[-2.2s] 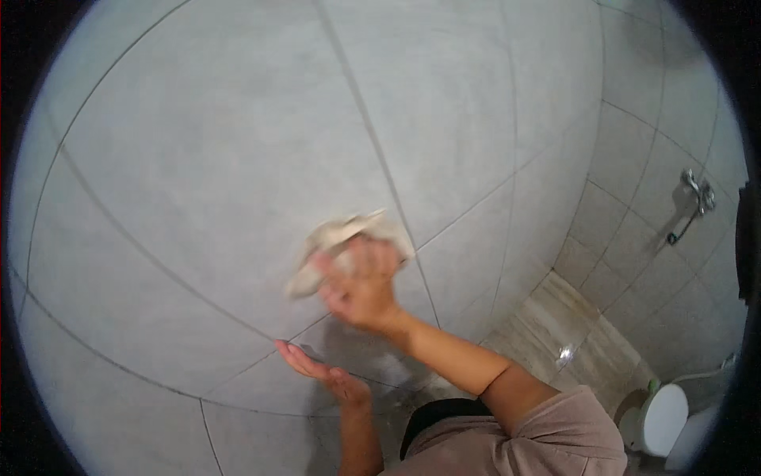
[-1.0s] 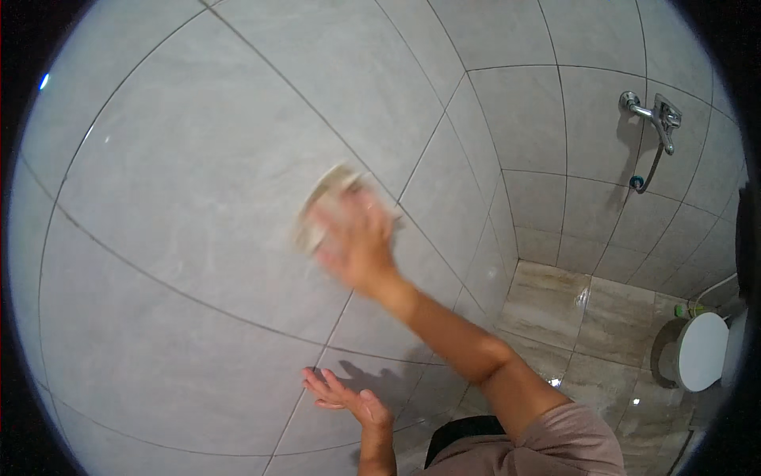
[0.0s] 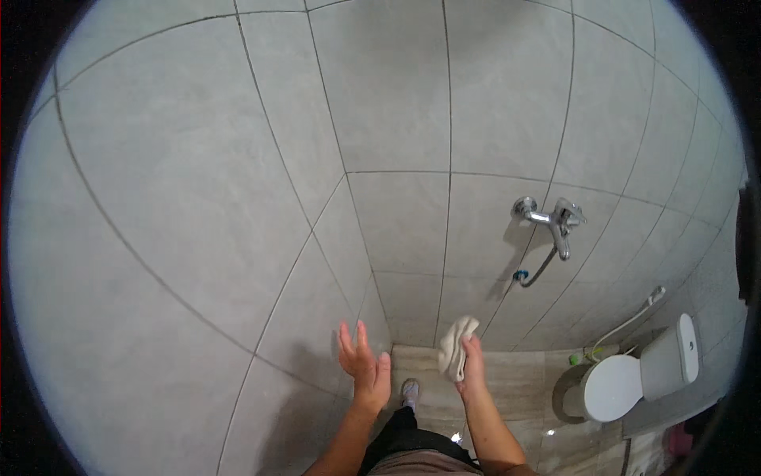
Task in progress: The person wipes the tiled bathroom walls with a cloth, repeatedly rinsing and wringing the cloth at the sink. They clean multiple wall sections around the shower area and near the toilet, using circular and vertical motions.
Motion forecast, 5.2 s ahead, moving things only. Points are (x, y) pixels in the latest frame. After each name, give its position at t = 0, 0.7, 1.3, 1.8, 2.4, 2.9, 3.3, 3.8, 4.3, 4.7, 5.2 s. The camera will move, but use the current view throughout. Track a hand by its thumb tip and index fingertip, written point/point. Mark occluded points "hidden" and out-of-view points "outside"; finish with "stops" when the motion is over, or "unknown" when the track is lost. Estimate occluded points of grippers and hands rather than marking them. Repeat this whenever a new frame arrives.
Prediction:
cream cleaning cloth: (455, 347) (338, 93) (423, 133) (481, 174) (541, 123) (474, 38) outside (380, 44) (471, 72) (652, 72) (650, 179)
left hand: (383, 352)/(358, 324) (382, 208)/(362, 188) (410, 179)/(384, 160) (453, 172)/(433, 149) (505, 179)/(494, 152) (494, 170)/(481, 138) (454, 141)/(427, 109) (454, 144)/(431, 115) (462, 133)/(439, 106) (531, 127)/(528, 96) (584, 121)/(592, 98)
right hand: (464, 336)/(457, 327) (349, 109)/(333, 104) (444, 144)/(425, 137) (489, 185)/(471, 178) (548, 143)/(535, 124) (492, 62)/(477, 42) outside (398, 55)/(382, 47) (484, 89)/(465, 78) (633, 77)/(643, 70) (629, 178)/(643, 174)

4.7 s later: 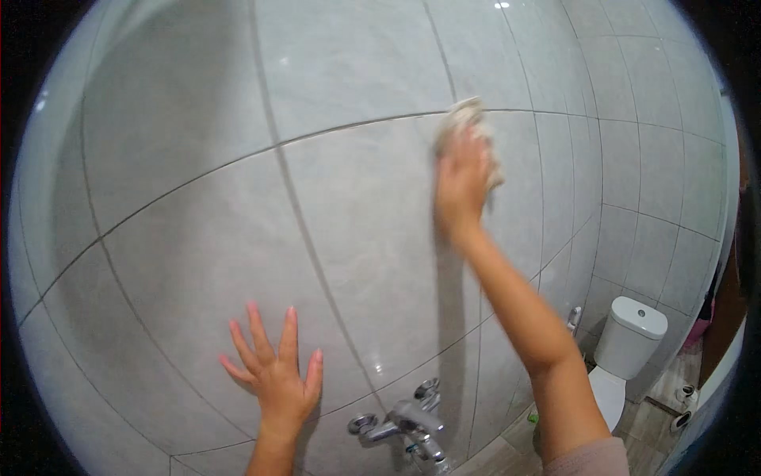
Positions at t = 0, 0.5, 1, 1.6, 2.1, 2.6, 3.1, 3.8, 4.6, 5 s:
cream cleaning cloth: (470, 133) (517, 262) (474, 189) (558, 71) (559, 208) (556, 271) (520, 292) (462, 301) (234, 429) (97, 340)
left hand: (315, 354)/(291, 315) (391, 288)/(388, 249) (390, 292)/(385, 254) (402, 275)/(386, 245) (500, 286)/(497, 253) (500, 324)/(492, 302) (482, 368)/(450, 378) (486, 386)/(459, 381) outside outside
right hand: (442, 163)/(455, 139) (489, 283)/(505, 263) (457, 224)/(461, 195) (541, 65)/(546, 59) (552, 235)/(555, 221) (534, 287)/(550, 270) (507, 313)/(502, 296) (456, 333)/(443, 317) (250, 438)/(232, 440) (110, 376)/(95, 366)

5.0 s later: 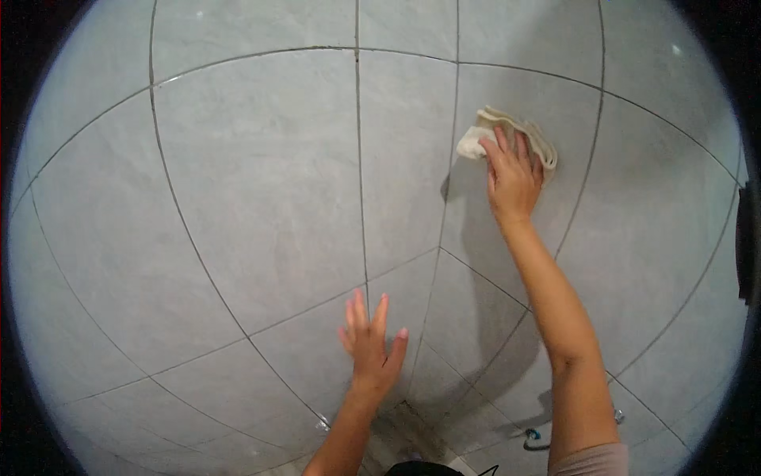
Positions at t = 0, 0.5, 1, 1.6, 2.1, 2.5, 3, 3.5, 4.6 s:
cream cleaning cloth: (505, 134) (437, 76) (398, 143) (342, 226) (111, 68) (51, 319) hidden hidden hidden
left hand: (404, 333)/(382, 301) (307, 244)/(267, 205) (300, 270)/(259, 241) (264, 333)/(220, 324) (162, 350)/(134, 334) (128, 367)/(106, 347) (103, 394)/(86, 377) (72, 389)/(55, 374) unknown
right hand: (489, 164)/(482, 146) (405, 83)/(418, 55) (365, 179)/(368, 148) (324, 259)/(316, 234) (100, 101)/(88, 75) (62, 325)/(53, 332) unknown

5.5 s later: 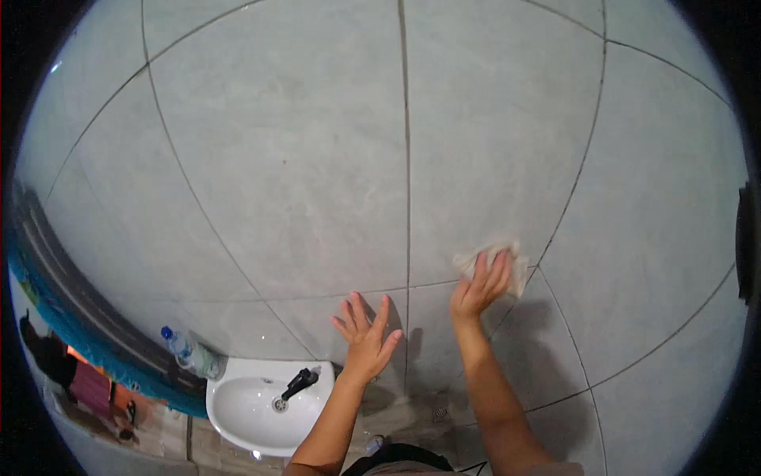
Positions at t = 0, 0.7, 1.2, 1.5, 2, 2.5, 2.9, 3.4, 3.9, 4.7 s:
cream cleaning cloth: (493, 264) (415, 408) (324, 459) (267, 348) (300, 330) (341, 292) (424, 336) (463, 343) (462, 358) (387, 434)
left hand: (401, 332)/(386, 300) (398, 424)/(403, 398) (283, 454)/(283, 430) (236, 413)/(226, 385) (207, 370)/(207, 342) (266, 349)/(256, 314) (333, 336)/(313, 300) (332, 332)/(306, 299) (332, 329)/(308, 299) (285, 398)/(283, 369)
right hand: (475, 275)/(486, 252) (430, 405)/(418, 392) (344, 456)/(334, 440) (252, 366)/(263, 343) (296, 335)/(298, 321) (321, 309)/(324, 294) (396, 333)/(410, 329) (448, 330)/(461, 329) (452, 352)/(456, 350) (387, 434)/(392, 429)

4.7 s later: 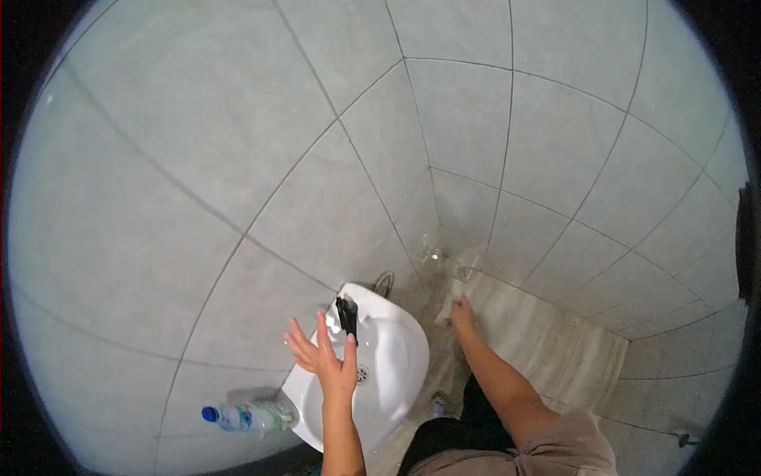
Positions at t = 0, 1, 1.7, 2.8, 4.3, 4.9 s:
cream cleaning cloth: (451, 301) (372, 387) (381, 353) (378, 357) (358, 379) hidden
left hand: (353, 336)/(322, 312) (359, 382)/(371, 372) (365, 345)/(381, 338) (361, 350)/(380, 341) (351, 377)/(348, 361) (332, 362)/(345, 369)
right hand: (451, 300)/(450, 294) (369, 340)/(376, 329) (374, 307)/(379, 306) (373, 341)/(374, 334) (364, 353)/(352, 353) (353, 365)/(358, 366)

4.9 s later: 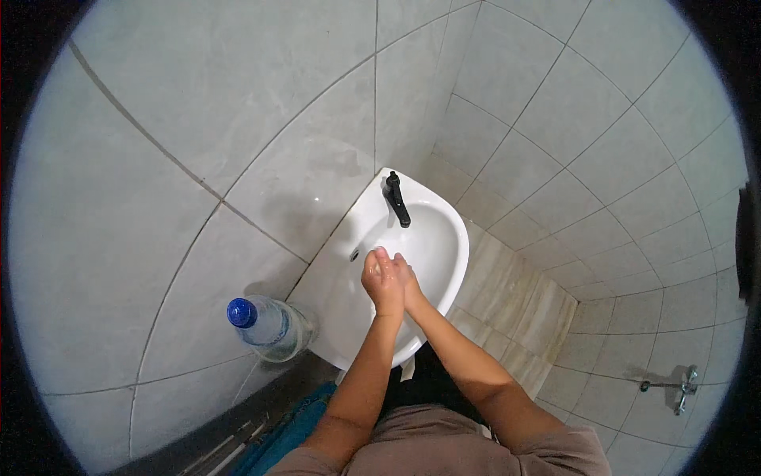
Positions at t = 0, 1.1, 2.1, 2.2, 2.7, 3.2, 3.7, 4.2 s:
cream cleaning cloth: hidden hidden (387, 287) (396, 275) (540, 239) (629, 203) (638, 182) (657, 187)
left hand: (380, 248)/(387, 259) (384, 239)/(389, 255) (373, 266)/(367, 261) (377, 265)/(374, 260) (526, 229)/(519, 196) (629, 193)/(625, 187) (646, 178)/(644, 176) (664, 163)/(669, 160)
right hand: (385, 259)/(379, 267) (394, 251)/(386, 263) (395, 284)/(401, 279) (411, 273)/(418, 269) (546, 210)/(543, 203) (640, 202)/(637, 195) (643, 194)/(646, 195) (634, 153)/(641, 153)

